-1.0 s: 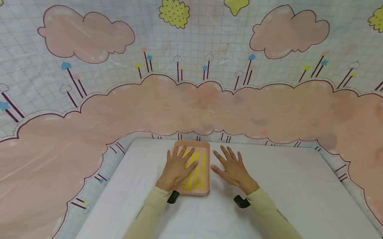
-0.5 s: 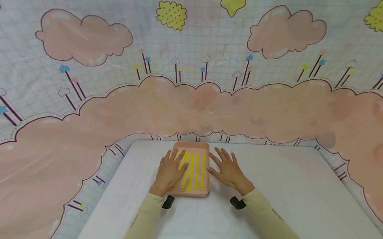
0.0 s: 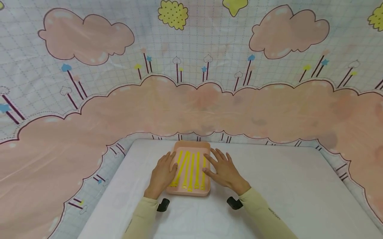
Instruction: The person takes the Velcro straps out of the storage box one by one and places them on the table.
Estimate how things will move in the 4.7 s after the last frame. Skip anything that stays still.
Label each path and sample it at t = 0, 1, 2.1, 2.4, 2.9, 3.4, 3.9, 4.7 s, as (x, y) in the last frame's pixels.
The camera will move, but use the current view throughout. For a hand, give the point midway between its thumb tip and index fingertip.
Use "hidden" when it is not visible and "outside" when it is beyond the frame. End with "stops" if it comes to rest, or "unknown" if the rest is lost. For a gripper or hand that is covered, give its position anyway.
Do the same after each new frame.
yellow Velcro strap: (178, 167) (178, 167) (178, 167) (178, 167) (178, 167) (178, 167) (171, 172) (171, 172)
left hand: (172, 158) (164, 163) (164, 171) stops
right hand: (199, 161) (188, 164) (176, 168) (174, 166) (174, 166) (172, 169) (168, 170) (171, 172)

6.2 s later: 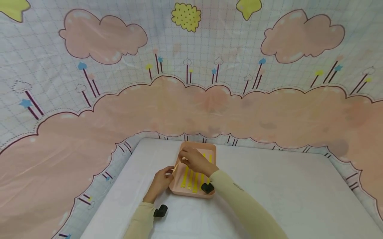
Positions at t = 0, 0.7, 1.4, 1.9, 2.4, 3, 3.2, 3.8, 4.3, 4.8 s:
yellow Velcro strap: (177, 163) (189, 161) (194, 158) (201, 161) (208, 162) (217, 166) (219, 167) stops
right hand: (177, 161) (183, 153) (190, 150) (198, 151) (206, 153) (216, 157) (219, 158) (224, 160) stops

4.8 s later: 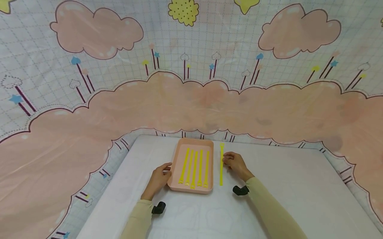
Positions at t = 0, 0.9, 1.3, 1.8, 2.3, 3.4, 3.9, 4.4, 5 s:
yellow Velcro strap: (221, 165) (224, 166) (230, 168) stops
right hand: (219, 157) (220, 159) (221, 159) (221, 156) (217, 154) (197, 154) (188, 156) (182, 160) (178, 166)

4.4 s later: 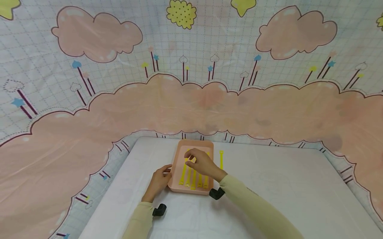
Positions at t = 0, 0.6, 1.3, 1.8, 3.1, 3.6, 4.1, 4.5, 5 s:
yellow Velcro strap: (185, 167) (185, 167) (185, 167) (184, 170) (181, 170) (178, 163) (177, 160) (180, 155) (186, 154)
right hand: (181, 161) (178, 167) (179, 166) (180, 167) (176, 167) (178, 160) (176, 158) (178, 154) (182, 152)

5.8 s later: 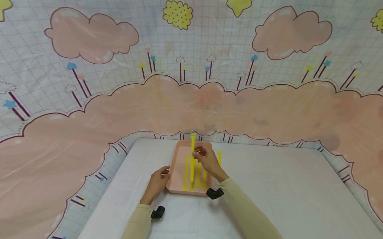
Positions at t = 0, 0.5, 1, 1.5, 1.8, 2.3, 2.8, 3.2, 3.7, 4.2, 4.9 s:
yellow Velcro strap: (193, 158) (200, 160) (205, 163) (211, 163) (218, 164) (226, 165) (230, 165) (231, 166) (229, 166) (229, 167) (230, 171)
right hand: (189, 151) (197, 153) (204, 155) (211, 157) (218, 159) (225, 160) stops

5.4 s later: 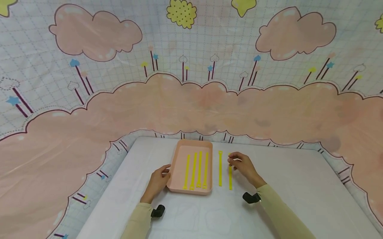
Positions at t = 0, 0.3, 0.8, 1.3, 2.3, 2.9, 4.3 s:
right hand: (225, 158) (222, 157) (218, 156) (210, 157) (194, 157) (187, 159) (180, 167)

